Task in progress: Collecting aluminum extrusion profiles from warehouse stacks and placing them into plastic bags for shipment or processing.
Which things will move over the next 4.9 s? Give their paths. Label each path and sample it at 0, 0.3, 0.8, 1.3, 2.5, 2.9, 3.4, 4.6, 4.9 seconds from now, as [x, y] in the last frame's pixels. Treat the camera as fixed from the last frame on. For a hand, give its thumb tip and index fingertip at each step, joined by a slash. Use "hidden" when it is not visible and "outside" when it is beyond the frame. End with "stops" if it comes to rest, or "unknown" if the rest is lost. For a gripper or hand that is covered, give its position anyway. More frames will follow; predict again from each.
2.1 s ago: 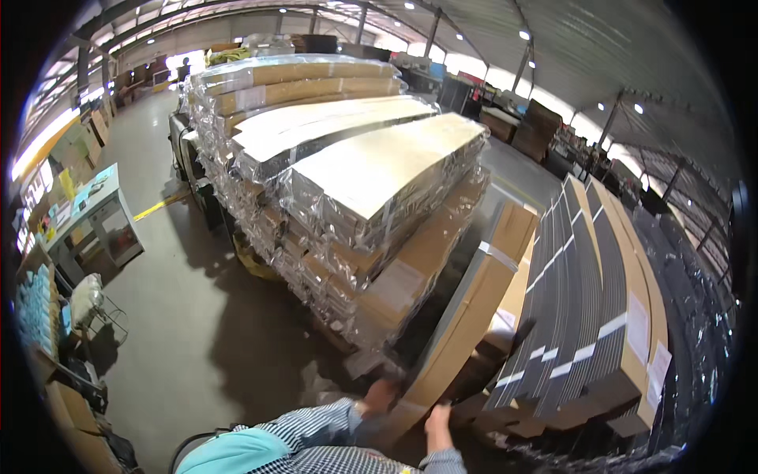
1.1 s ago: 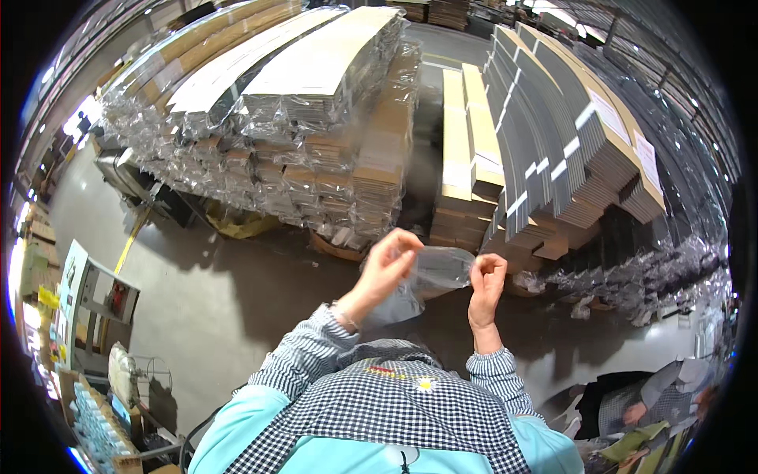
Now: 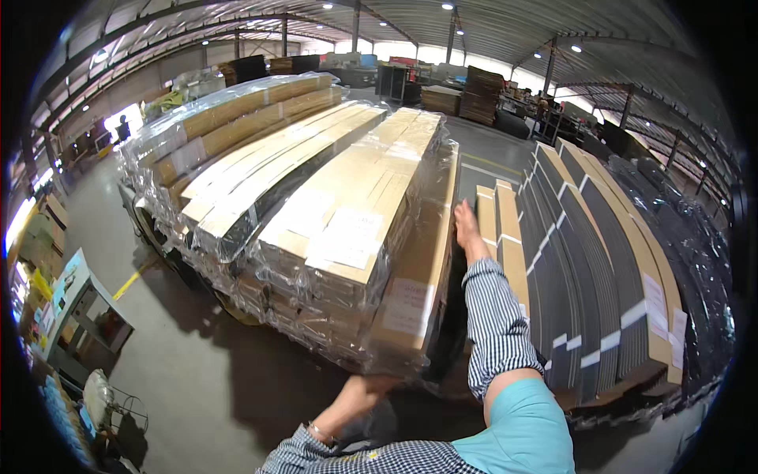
long brown strapped bundle of profiles: [512, 243] [512, 243] [497, 272] [489, 329] [489, 329] [489, 316] [489, 330] [468, 343] [456, 424]
clear plastic bag: [373, 424] [373, 409] [383, 423] outside [458, 442] [463, 421] [457, 440] [424, 457] [423, 473]
left hand: [383, 390]/[397, 378] [371, 390]/[383, 383] [363, 381]/[371, 366] [382, 436]/[381, 413] [456, 420]/[454, 420] [455, 390]/[456, 388] [457, 390]/[453, 393] [408, 428]/[410, 415] [398, 439]/[400, 423]
right hand: [467, 199]/[456, 203] [452, 276]/[462, 264] [486, 327]/[497, 307] [421, 444]/[420, 440] [495, 421]/[495, 422] [493, 401]/[493, 399] [492, 398]/[492, 398] [455, 427]/[454, 418] [448, 436]/[446, 431]

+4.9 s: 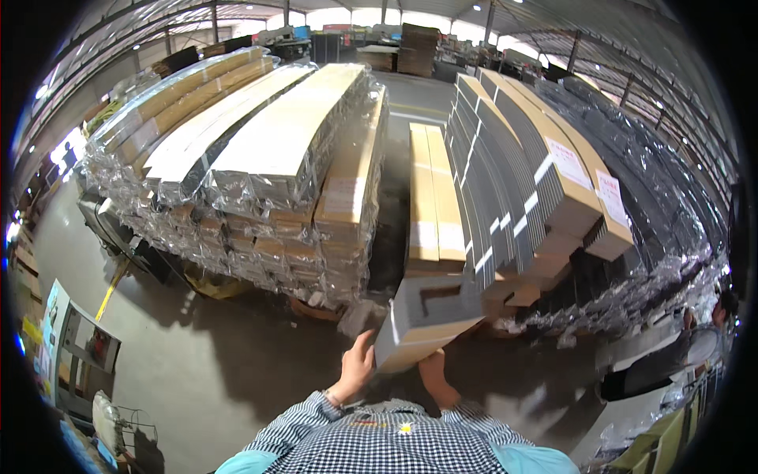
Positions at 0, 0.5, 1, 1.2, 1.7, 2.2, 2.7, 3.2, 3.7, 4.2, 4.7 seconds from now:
long brown strapped bundle of profiles: [424, 326] [381, 352] [369, 360] [358, 350] [293, 317] [400, 198] [379, 157] [348, 150] stops
long brown strapped bundle of profiles: [423, 190] [423, 190] [423, 190] [423, 190] [423, 190] [423, 190] [423, 190] [423, 190] [412, 198] [417, 245] [417, 245]
clear plastic bag: [397, 377] [373, 353] [364, 363] [350, 329] [275, 324] [381, 198] [378, 156] [348, 150] stops
clear plastic bag: hidden hidden hidden hidden hidden hidden hidden hidden [331, 320] [347, 348] [376, 356]
left hand: [372, 348]/[371, 332] [333, 312]/[340, 300] [362, 367]/[368, 353] [314, 328]/[321, 336] [316, 281]/[324, 274] [299, 288]/[306, 263] [327, 315]/[338, 301] [321, 273]/[318, 256] [313, 272]/[317, 259] [335, 312]/[345, 300] [362, 336]/[360, 334]
right hand: [421, 344]/[419, 340] [409, 345]/[438, 313] [376, 373]/[390, 341] [364, 389]/[381, 349] [325, 359]/[333, 334] [422, 250]/[423, 226] [402, 95]/[390, 105] [418, 211]/[424, 206] [416, 273]/[425, 253] [369, 337]/[371, 338] [420, 339]/[420, 354]

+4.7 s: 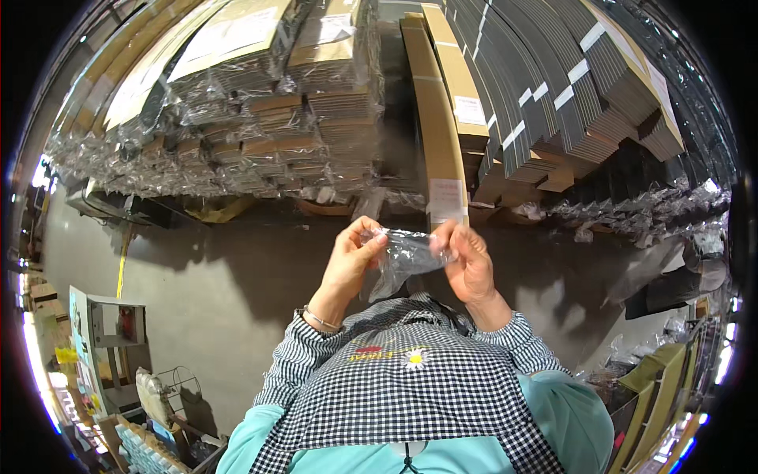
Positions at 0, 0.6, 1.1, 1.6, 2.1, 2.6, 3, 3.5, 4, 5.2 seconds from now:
long brown strapped bundle of profiles: [436, 118] [436, 118] [443, 119] [442, 118] [434, 104] [454, 69] [476, 218] [425, 253] hidden outside
clear plastic bag: [405, 258] [446, 237] [451, 211] [450, 197] [438, 205] [435, 251] [443, 283] [417, 320] hidden outside
left hand: [385, 236]/[383, 233] [422, 253]/[426, 250] [422, 222]/[423, 219] [424, 186]/[425, 193] [420, 171]/[424, 166] [410, 233]/[410, 222] [404, 237]/[402, 213] [396, 221]/[408, 198] unknown
right hand: [458, 233]/[457, 252] [472, 252]/[473, 251] [474, 212]/[474, 210] [469, 194]/[469, 196] [462, 173]/[455, 170] [455, 228]/[453, 216] [459, 228]/[453, 222] [457, 215]/[462, 212] [391, 300]/[398, 259] outside

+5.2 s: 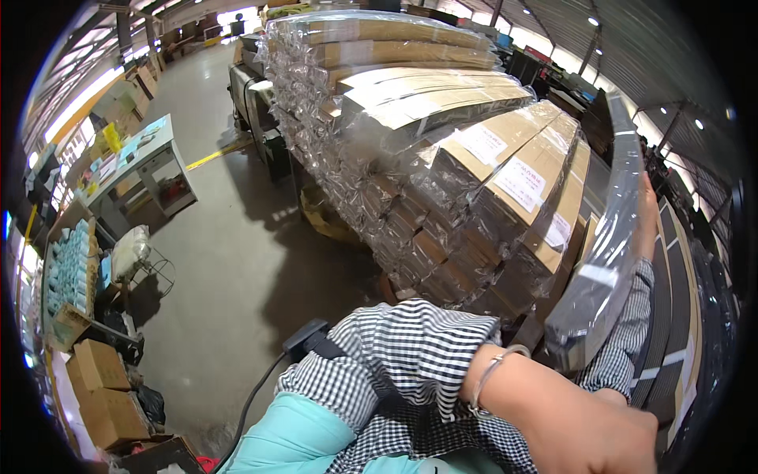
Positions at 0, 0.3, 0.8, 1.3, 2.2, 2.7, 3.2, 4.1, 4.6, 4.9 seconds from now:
long brown strapped bundle of profiles: [610, 231] [569, 197] [564, 212] stops
clear plastic bag: [610, 231] [572, 194] [620, 205] hidden hidden hidden hidden hidden hidden hidden
pink clip: hidden hidden hidden hidden outside outside [140, 455] [143, 458] outside hidden
right hand: [652, 182]/[634, 174] [605, 194]/[591, 190] [557, 314]/[548, 319] outside outside [170, 462]/[163, 460] [162, 439]/[155, 434] [156, 451]/[150, 447] outside unknown

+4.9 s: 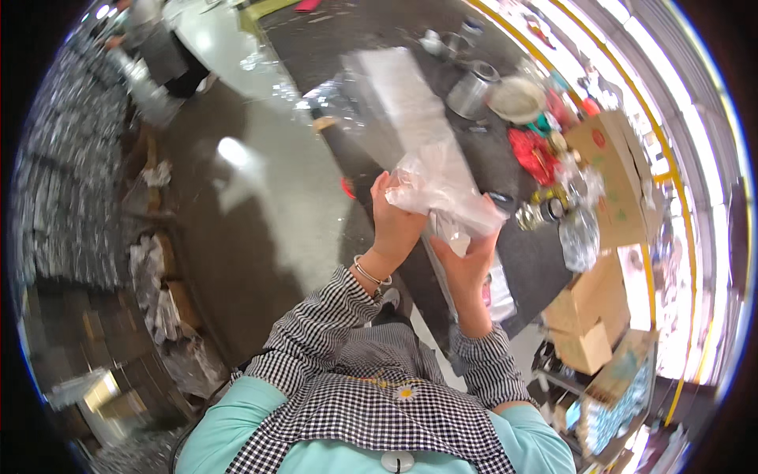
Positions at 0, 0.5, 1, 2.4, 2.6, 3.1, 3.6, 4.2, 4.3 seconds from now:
clear plastic bag: [444, 199] [123, 312] [171, 427] [160, 455] [167, 456] [164, 434] [193, 377] [172, 376] [166, 378]
left hand: [427, 198]/[425, 184] [121, 333]/[110, 323] [153, 444]/[150, 431] [159, 469]/[157, 468] [171, 472]/outside [170, 451]/[174, 449] [184, 386]/[184, 382] [173, 391]/[172, 389] [166, 393]/[166, 391]
right hand: [433, 239]/[481, 198] [135, 293]/[125, 266] [160, 411]/[165, 411] [145, 447]/[143, 446] [143, 445]/[144, 444] [132, 407]/[138, 402] [167, 340]/[168, 340] [150, 352]/[152, 351] [146, 354]/[147, 353]

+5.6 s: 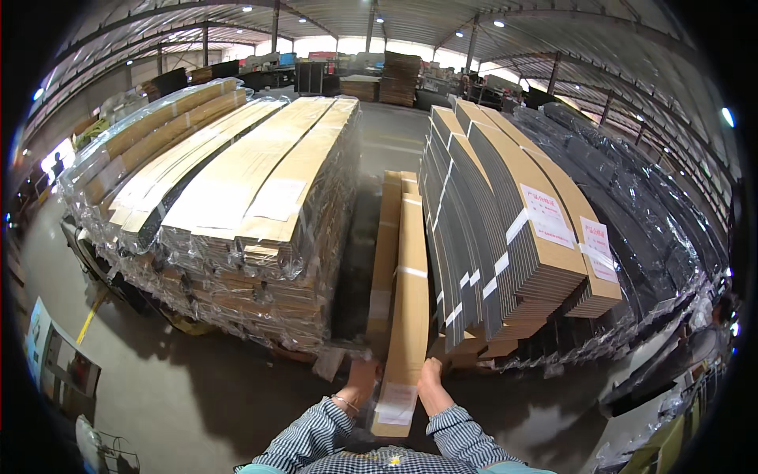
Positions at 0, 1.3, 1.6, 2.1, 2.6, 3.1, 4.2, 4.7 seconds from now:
long brown strapped bundle of profiles: [409, 302] [353, 407] [342, 410] [351, 206] [250, 200] [203, 169] stops
clear plastic bag: [397, 403] [346, 416] [311, 414] [291, 235] [218, 197] [209, 157] hidden hidden
clear plastic bag: hidden hidden outside [212, 437] [172, 385] [202, 323] [252, 432] [296, 441]
left hand: [380, 370]/[382, 371] [326, 409]/[332, 393] [168, 436]/[173, 422] [188, 393]/[191, 384] [130, 352]/[154, 355] [175, 278]/[174, 266] [211, 377]/[226, 362] [289, 400]/[296, 407]
right hand: [424, 362]/[420, 359] [385, 402]/[389, 396] [342, 444]/[345, 418] [310, 232]/[323, 205] [260, 110]/[261, 120] [350, 115]/[351, 111] [265, 419]/[270, 405] [344, 417]/[345, 431]

